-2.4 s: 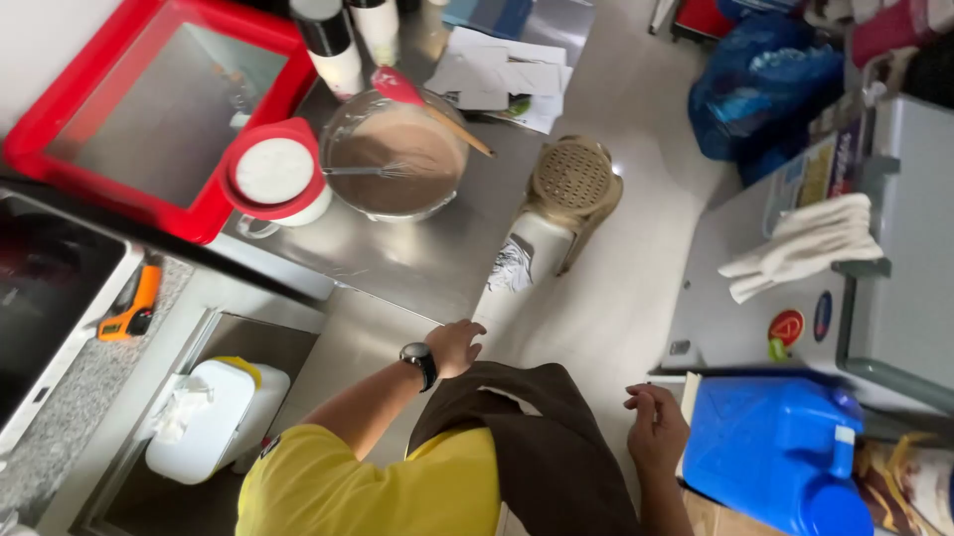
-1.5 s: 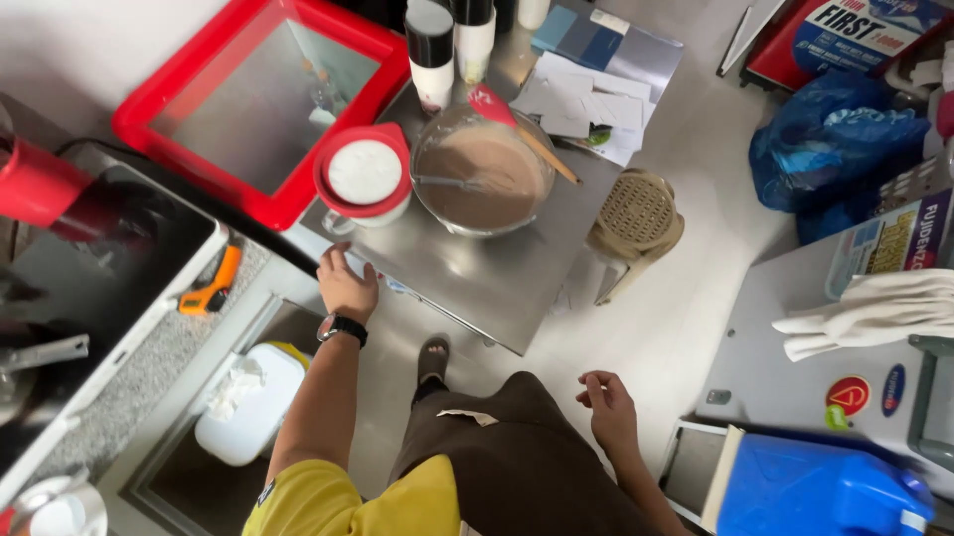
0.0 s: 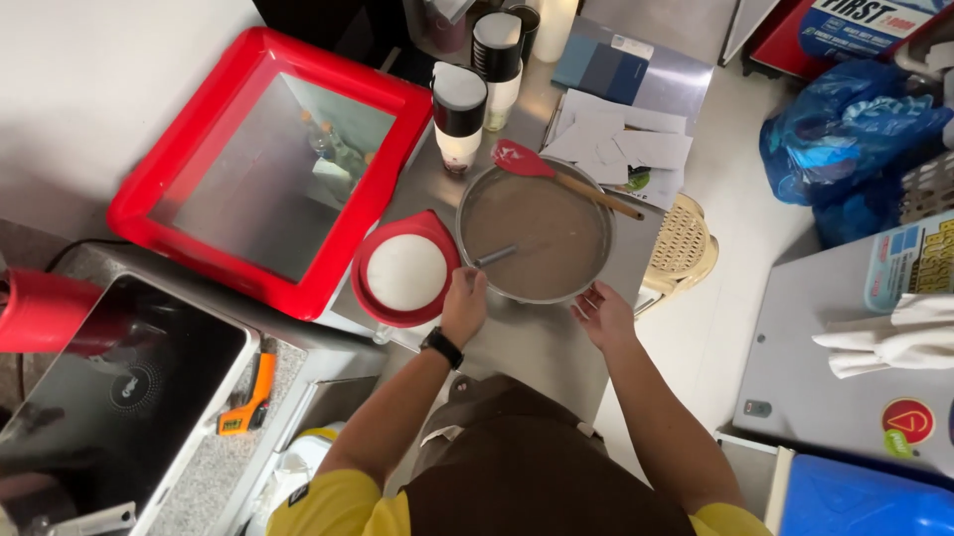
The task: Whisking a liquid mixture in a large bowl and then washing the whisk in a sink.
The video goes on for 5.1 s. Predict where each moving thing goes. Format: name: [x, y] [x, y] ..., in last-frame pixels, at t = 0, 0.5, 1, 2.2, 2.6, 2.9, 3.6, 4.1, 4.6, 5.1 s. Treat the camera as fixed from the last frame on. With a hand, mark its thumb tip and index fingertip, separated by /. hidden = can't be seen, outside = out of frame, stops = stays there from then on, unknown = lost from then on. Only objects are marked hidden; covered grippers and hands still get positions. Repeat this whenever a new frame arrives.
large mixing bowl of brown batter: [534, 232] [553, 239] [586, 249] stops
round red sieve coated in white: [405, 271] [405, 271] [406, 272] [447, 250] [377, 209] [331, 212] [375, 255] [377, 263] stops
left hand: [481, 271]/[476, 270] [519, 290]/[499, 283] [432, 323]/[414, 294] [477, 253]/[460, 243] [353, 182]/[351, 192] [263, 222]/[290, 218] [343, 282]/[354, 284] [461, 378]/[450, 354] [466, 361]/[473, 368] [458, 359]/[476, 364]
right hand: [596, 281]/[590, 284] [627, 263]/[627, 279] [667, 243]/[667, 254] [493, 353]/[509, 324] [512, 358]/[527, 339] [521, 365]/[533, 352] [516, 379]/[525, 375] [515, 389]/[528, 386] [575, 402]/[579, 392] [634, 403]/[631, 390]

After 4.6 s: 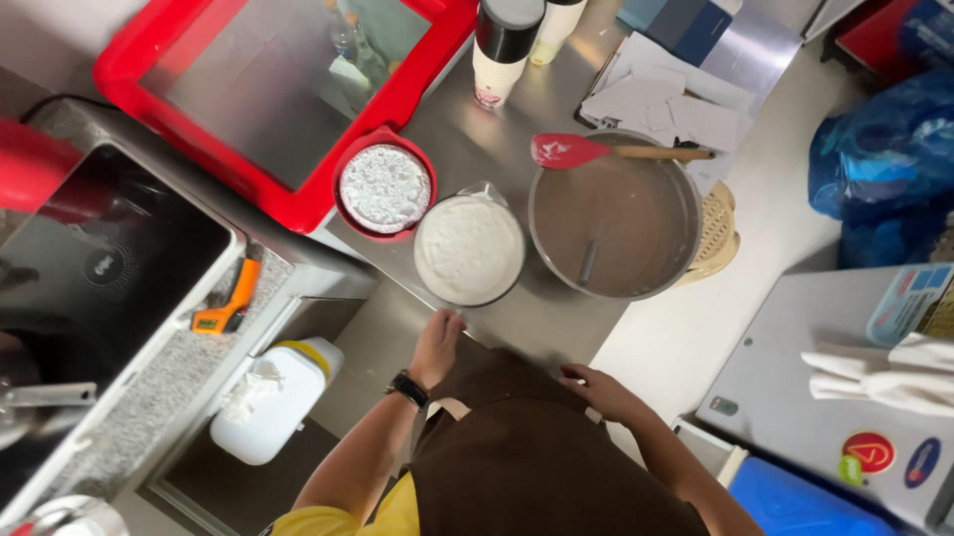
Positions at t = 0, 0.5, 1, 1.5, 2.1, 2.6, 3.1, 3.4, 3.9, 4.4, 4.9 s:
red spatula with wooden handle: [620, 150] [620, 150] [620, 150] [620, 150] [620, 150] [613, 158] [617, 119] [571, 37] outside outside outside
left hand: [457, 314]/[462, 322] [449, 310]/[466, 318] [475, 319]/[489, 326] [395, 294]/[410, 289] [456, 360]/[459, 359] [607, 376]/[604, 365] [555, 414]/[557, 394] [513, 424]/[512, 407] [476, 435]/[465, 427] [487, 421]/[474, 415] [571, 362]/[554, 348]
right hand: [558, 378]/[563, 367] [616, 390]/[615, 375] [580, 383]/[575, 371] [502, 337]/[504, 314] [656, 330]/[656, 321] [625, 169]/[618, 147] [632, 125]/[627, 115] [590, 33]/[580, 54] [522, 11]/outside [519, 1]/outside [633, 60]/[624, 49]

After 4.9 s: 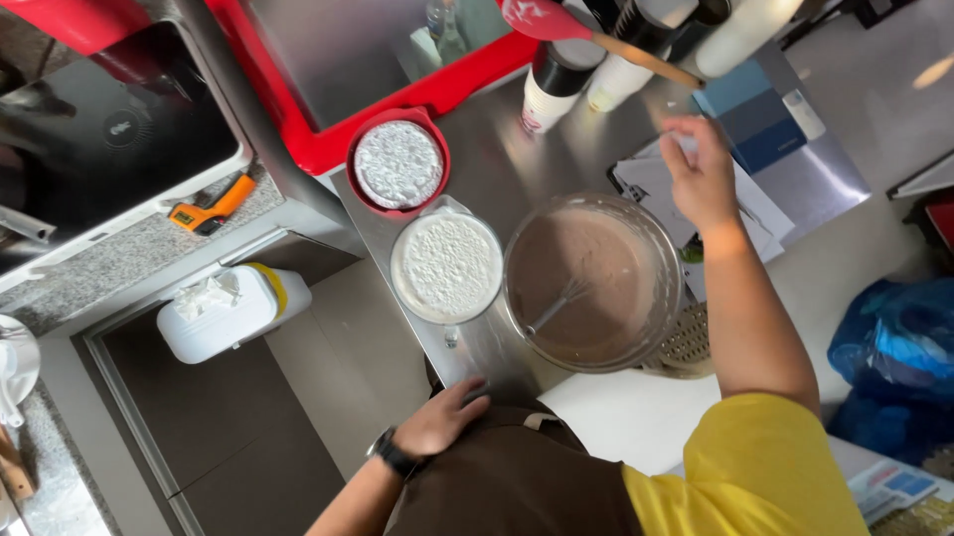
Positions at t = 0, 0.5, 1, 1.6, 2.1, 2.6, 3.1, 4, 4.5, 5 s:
large mixing bowl of brown batter: [593, 283] [593, 283] [596, 283] [593, 291] [594, 297] [597, 308] [598, 306] [604, 318] stops
clear plastic wrap: hidden hidden [583, 367] [609, 384] [612, 390] [592, 395] [587, 400] [646, 370] [603, 207] [570, 242]
left hand: [487, 398]/[484, 379] [567, 376]/[563, 358] [590, 378]/[583, 377] [592, 398]/[591, 381] [573, 398]/[578, 387] [594, 396]/[588, 399] [589, 400]/[588, 407] [606, 410]/[605, 395] [537, 234]/[534, 226] [535, 195]/[509, 204]
right hand: [667, 139]/[665, 125] [627, 358]/[632, 364] [616, 363]/[621, 366] [625, 373]/[628, 385] [647, 371]/[639, 385] [609, 393]/[616, 404] [636, 391]/[631, 398] [702, 306]/[693, 324] [686, 159]/[668, 180] [670, 247]/[657, 249]

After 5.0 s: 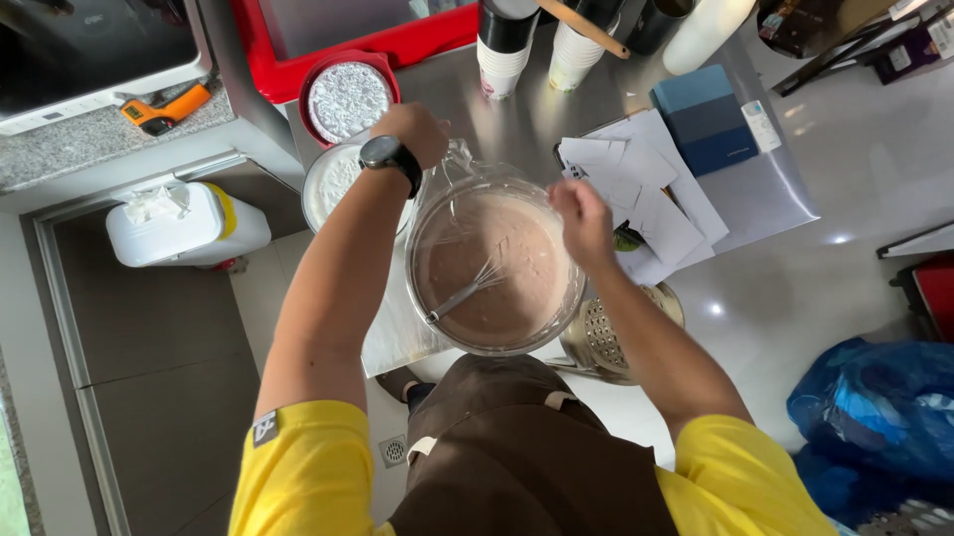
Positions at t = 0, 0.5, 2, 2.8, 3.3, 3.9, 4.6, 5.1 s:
metal whisk: [467, 290] [487, 282] [483, 285] [540, 261] [499, 284] [545, 275] [534, 249] [503, 284]
clear plastic wrap: [470, 176] [445, 166] stops
left hand: [447, 126]/[427, 136] [373, 246]/[378, 265] [426, 321]/[407, 289] [422, 307]/[404, 279] [417, 303]/[401, 277] [435, 322]/[407, 297] [424, 300]/[401, 270] [428, 287]/[415, 273]
right hand: [558, 191]/[548, 194] [467, 319]/[463, 306] [485, 301]/[481, 295] [566, 294]/[557, 268] [531, 267]/[534, 262] [573, 300]/[576, 303] [524, 297]/[531, 304] [516, 304]/[526, 301]

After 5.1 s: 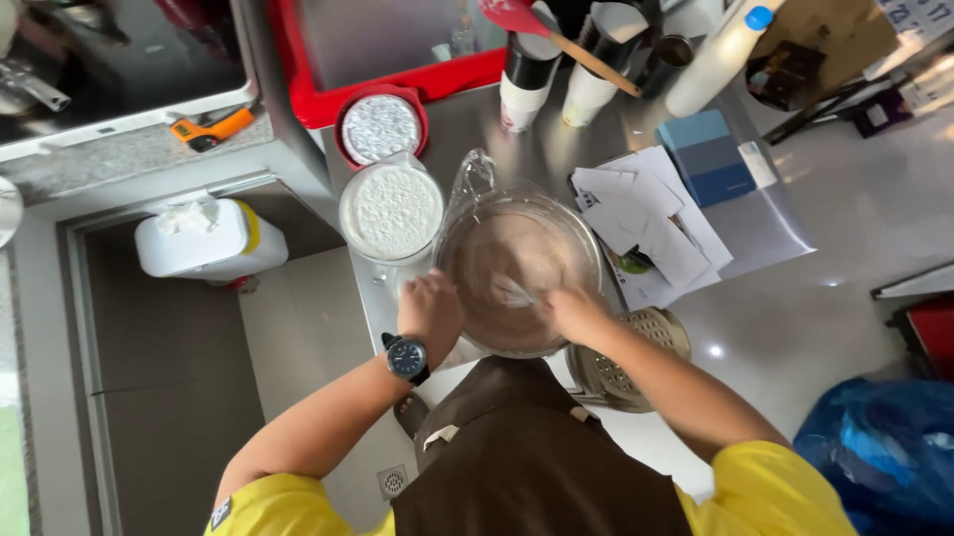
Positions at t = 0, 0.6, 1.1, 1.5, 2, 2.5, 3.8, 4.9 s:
large mixing bowl of brown batter: [517, 272] [518, 276] [518, 271] [515, 275] [509, 283] [506, 290] stops
metal whisk: [522, 296] [541, 269] [527, 301] [539, 303] [561, 288] hidden [555, 312] [552, 315]
left hand: [452, 296]/[439, 283] [472, 288]/[467, 242] [478, 289]/[486, 241] [485, 285]/[498, 235] [499, 288]/[503, 239] [504, 301]/[518, 253] [515, 307]/[532, 260] [523, 307]/[536, 269]
right hand: [535, 315]/[544, 313] [567, 297]/[561, 282] [546, 315]/[536, 303] [563, 306]/[556, 298] [569, 300]/[570, 283] [522, 314]/[529, 309] [567, 311]/[561, 301] [558, 316]/[546, 307]

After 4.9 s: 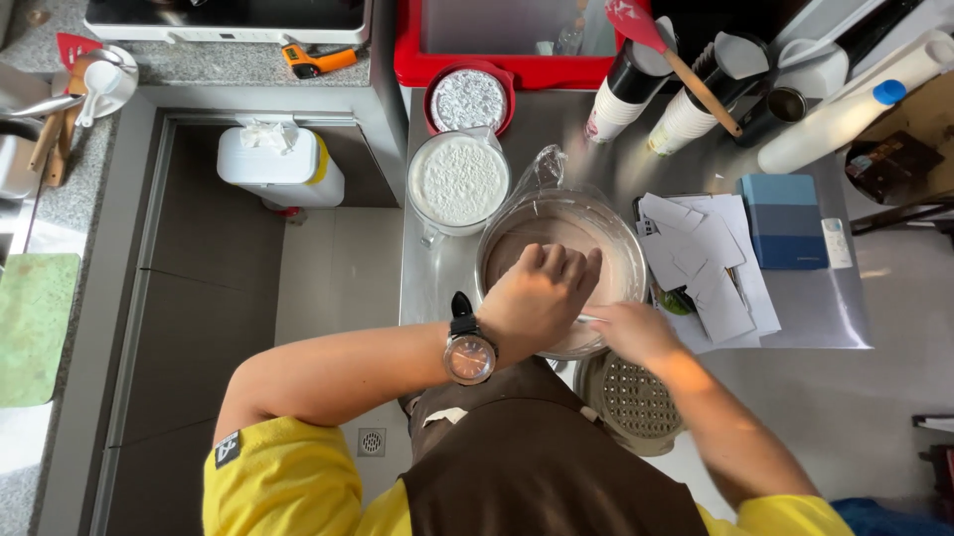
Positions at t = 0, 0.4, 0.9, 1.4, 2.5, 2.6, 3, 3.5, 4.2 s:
metal whisk: [584, 319] [583, 321] [602, 277] hidden [584, 280] [571, 310] [564, 306] [578, 317] [569, 302]
left hand: [569, 291]/[594, 257] [554, 286]/[581, 250] [545, 298]/[564, 255] [552, 310]/[574, 269] [532, 311]/[547, 279] [537, 311]/[554, 277] [530, 310]/[554, 277] [534, 322]/[551, 288] [539, 326]/[550, 306]
right hand: [590, 321]/[581, 311] [604, 323]/[594, 313] [608, 292]/[606, 287] [575, 314]/[575, 311] [588, 294]/[594, 287] [580, 315]/[574, 304] [572, 315]/[568, 304] [597, 324]/[598, 316] [571, 318]/[572, 302]

